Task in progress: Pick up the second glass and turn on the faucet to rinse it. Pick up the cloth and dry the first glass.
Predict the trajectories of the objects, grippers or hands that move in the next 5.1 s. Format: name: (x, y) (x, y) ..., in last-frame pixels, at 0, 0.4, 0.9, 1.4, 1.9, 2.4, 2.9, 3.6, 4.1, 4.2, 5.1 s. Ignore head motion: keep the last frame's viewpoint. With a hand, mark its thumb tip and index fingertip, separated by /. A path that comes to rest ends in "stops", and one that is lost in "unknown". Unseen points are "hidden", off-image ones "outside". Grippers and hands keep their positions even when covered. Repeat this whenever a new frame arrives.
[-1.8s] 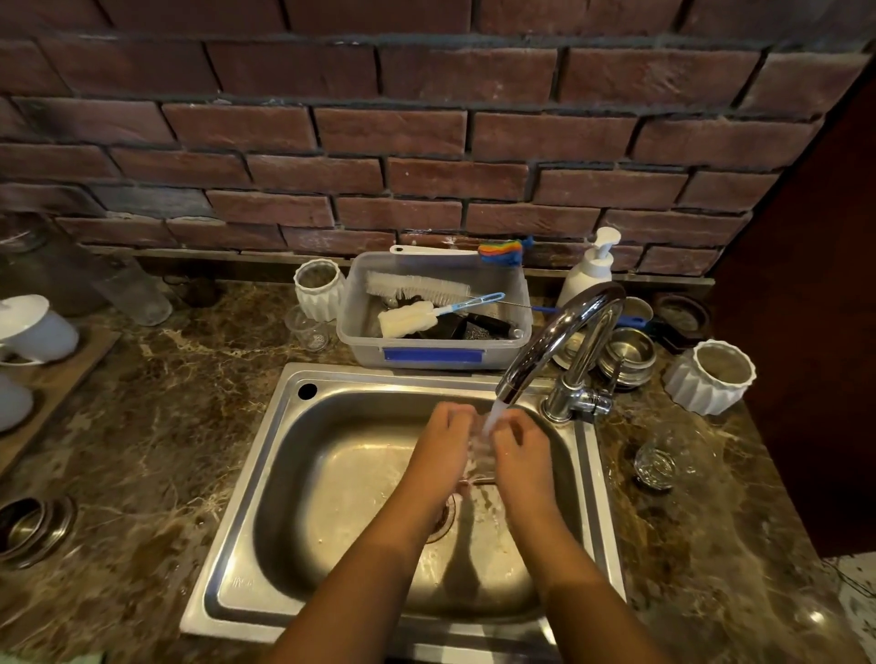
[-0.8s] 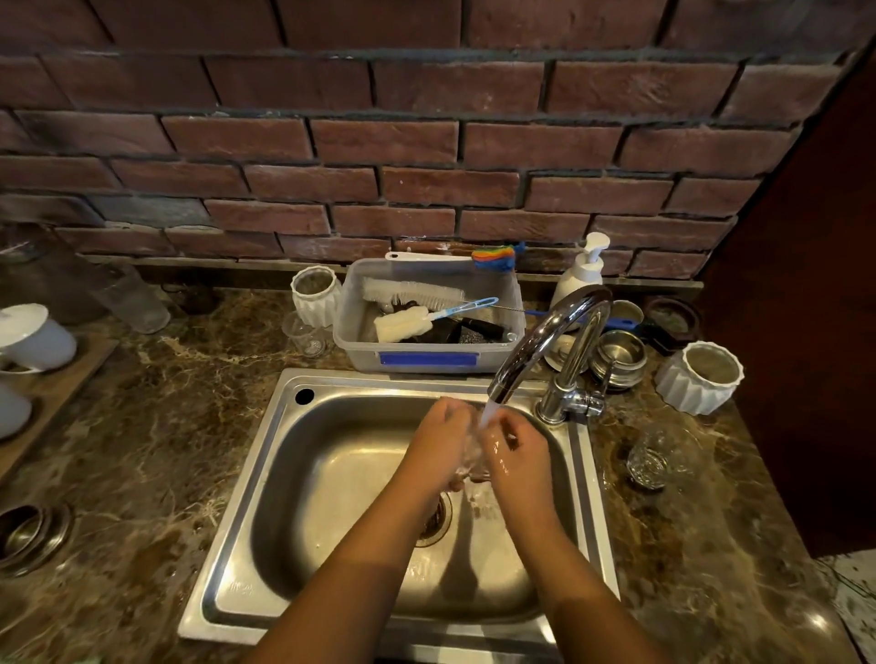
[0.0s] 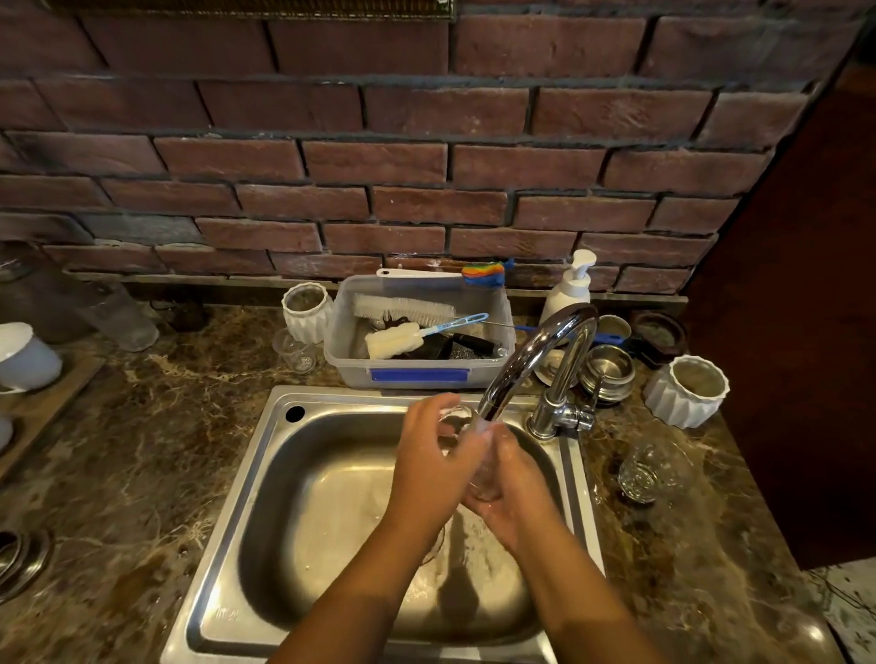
clear drinking glass: (474, 449) (464, 500) (507, 541) (556, 578) (676, 546) (675, 556) (655, 551) stops
left hand: (481, 424)/(465, 395) (451, 421)/(444, 426) (464, 480)/(483, 505) (515, 527)/(514, 539) outside/(483, 626) outside/(467, 632) outside/(469, 641) outside/(463, 635) outside/(461, 644) outside/(461, 645) outside
right hand: (488, 422)/(462, 430) (447, 485)/(454, 454) (463, 528)/(494, 543) (534, 595)/(546, 528) (641, 568)/(695, 521) (646, 580)/(707, 541) (634, 448)/(689, 417) (574, 409)/(600, 389) (554, 442)/(581, 402) (544, 463)/(562, 431) outside

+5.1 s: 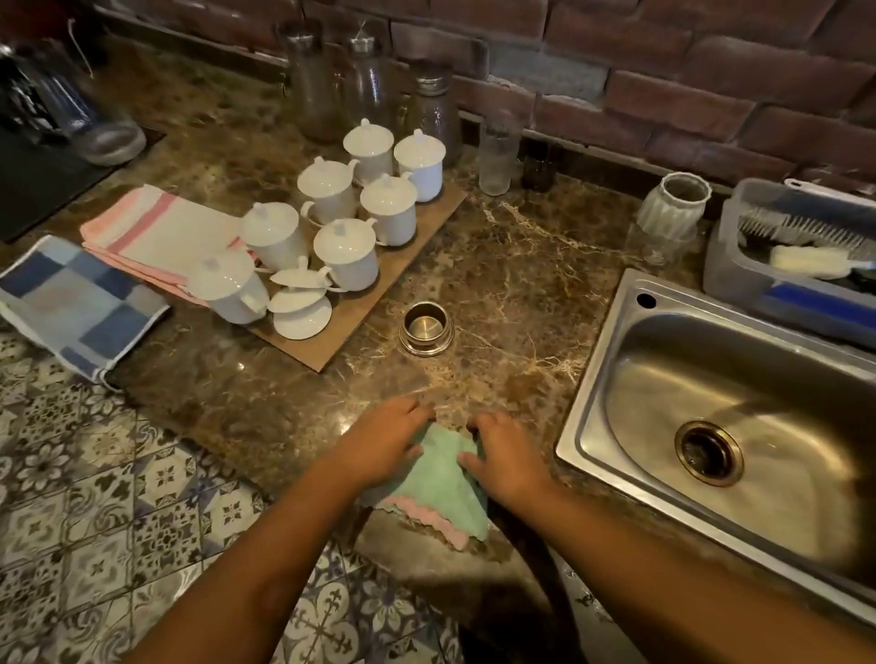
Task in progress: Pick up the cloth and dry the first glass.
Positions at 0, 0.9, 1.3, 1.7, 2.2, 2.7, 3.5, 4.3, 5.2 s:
green and pink cloth: (435, 485) (716, 452) outside outside outside outside outside outside outside
left hand: (424, 446)/(434, 409) (805, 436)/(827, 419) outside outside outside outside outside unknown
right hand: (457, 452)/(466, 425) (813, 430)/(753, 411) outside unknown

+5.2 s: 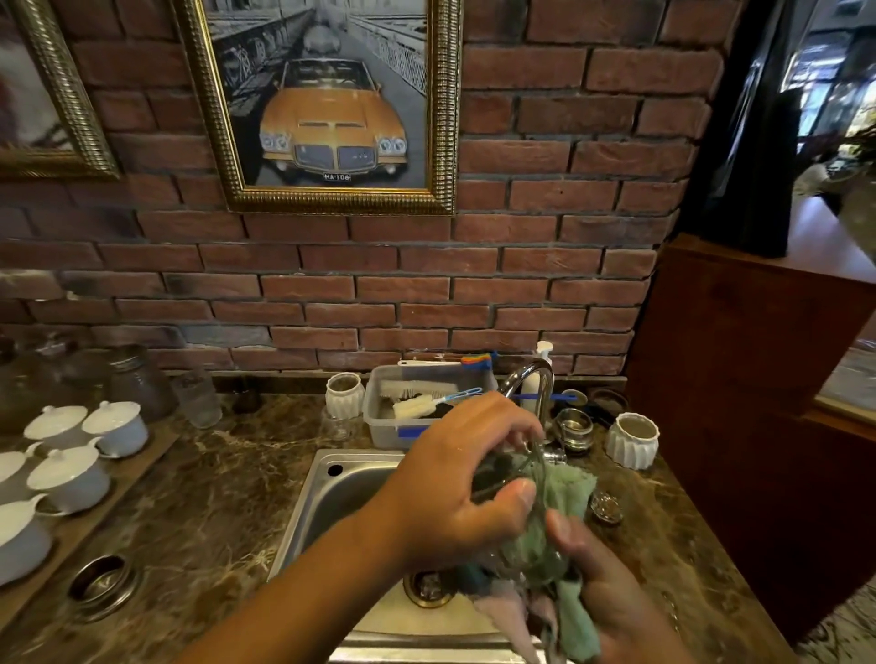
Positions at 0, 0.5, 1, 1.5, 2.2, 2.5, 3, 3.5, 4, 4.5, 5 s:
clear drinking glass: (517, 513) (499, 478) (519, 511) (491, 471) (482, 477) (490, 489) (501, 468) (471, 474) (471, 543) (440, 541) (428, 530)
green and pink cloth: (550, 548) (517, 484) (559, 535) (518, 481) (513, 489) (545, 507) (558, 471) (525, 545) (522, 475) (472, 567) (441, 558)
left hand: (528, 476)/(543, 437) (513, 407)/(527, 433) (523, 465)/(552, 412) (506, 423)/(506, 412) (490, 430)/(495, 409) (498, 480)/(487, 401) (475, 463)/(457, 436) (512, 509)/(459, 447) (483, 546)/(463, 503) (425, 491)/(438, 500) (403, 484)/(423, 501)
right hand: (534, 485)/(495, 460) (474, 525)/(509, 422) (554, 537)/(476, 480) (468, 529)/(491, 421) (465, 536)/(486, 421) (479, 562)/(467, 466) (486, 504)/(522, 436) (482, 554)/(474, 503) (495, 491)/(497, 454) (437, 548)/(415, 521) (401, 596)/(396, 585)

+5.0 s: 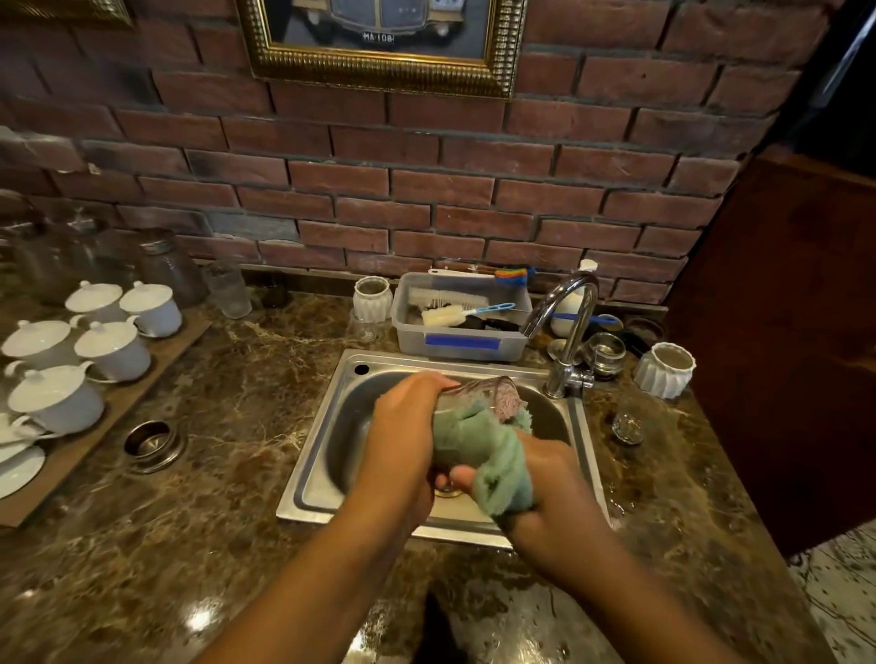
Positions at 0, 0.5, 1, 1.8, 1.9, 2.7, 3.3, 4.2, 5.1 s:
clear drinking glass: (465, 426) (485, 416) (488, 427) (518, 415) (524, 403) (515, 519) (451, 434) (304, 538) (175, 534)
green and pink cloth: (487, 449) (508, 451) (530, 451) (575, 434) (574, 411) (538, 483) (495, 449) (336, 570) (272, 558)
left hand: (446, 378)/(469, 395) (468, 356)/(495, 374) (472, 384)/(487, 386) (507, 366)/(525, 370) (499, 353)/(528, 374) (524, 427)/(558, 467) (497, 461)/(438, 387) (318, 573)/(280, 502) (190, 554)/(150, 508)
right hand: (445, 478)/(439, 469) (465, 471)/(459, 446) (508, 386)/(477, 381) (543, 386)/(520, 388) (523, 411)/(514, 415) (501, 473)/(510, 480) (495, 425)/(456, 422) (311, 570)/(298, 547) (266, 560)/(263, 549)

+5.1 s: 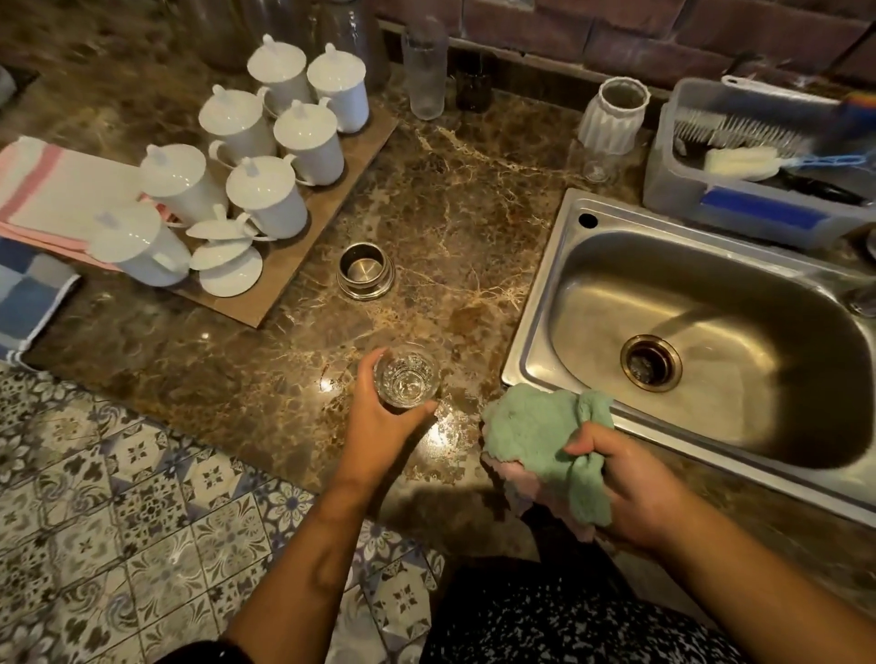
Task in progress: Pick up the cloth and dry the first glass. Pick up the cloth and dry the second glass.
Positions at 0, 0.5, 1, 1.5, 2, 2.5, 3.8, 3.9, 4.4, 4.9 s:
clear drinking glass: (875, 370) (875, 370) (875, 370) (875, 370) outside (847, 360) outside outside outside outside
green and pink cloth: (547, 449) (599, 468) outside outside outside outside hidden hidden outside hidden
left hand: (437, 408)/(392, 350) (449, 388)/(359, 329) outside/(853, 450) outside outside outside unknown
right hand: (560, 459)/(518, 426) (624, 501)/(547, 425) outside/(869, 513) outside outside outside unknown

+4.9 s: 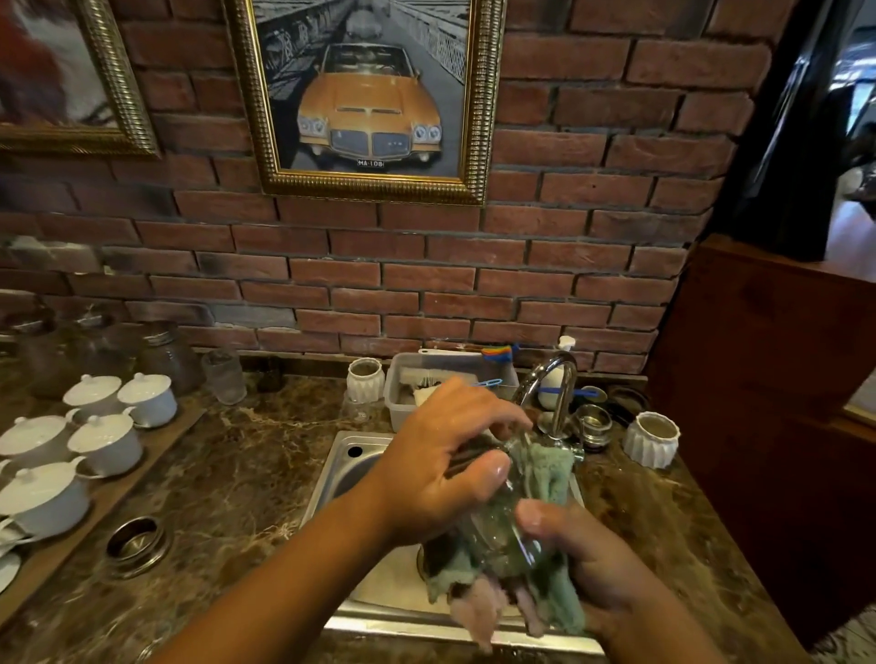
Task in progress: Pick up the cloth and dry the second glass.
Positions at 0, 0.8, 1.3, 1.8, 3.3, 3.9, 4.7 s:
clear drinking glass: (498, 509) (527, 523) (509, 462) (522, 511) (470, 543) (470, 596) (457, 585)
green and pink cloth: (523, 537) (549, 519) (539, 452) (560, 515) (571, 586) (562, 526) (488, 580)
left hand: (503, 440)/(527, 421) (534, 483)/(544, 410) (531, 430)/(518, 385) (558, 505)/(535, 372) (497, 595)/(466, 499) (495, 609)/(475, 540) (450, 524)/(468, 538)
right hand: (519, 540)/(457, 475) (509, 542)/(479, 473) (486, 512)/(507, 428) (536, 568)/(499, 477) (557, 561)/(550, 569) (558, 518)/(536, 497) (500, 621)/(440, 576)

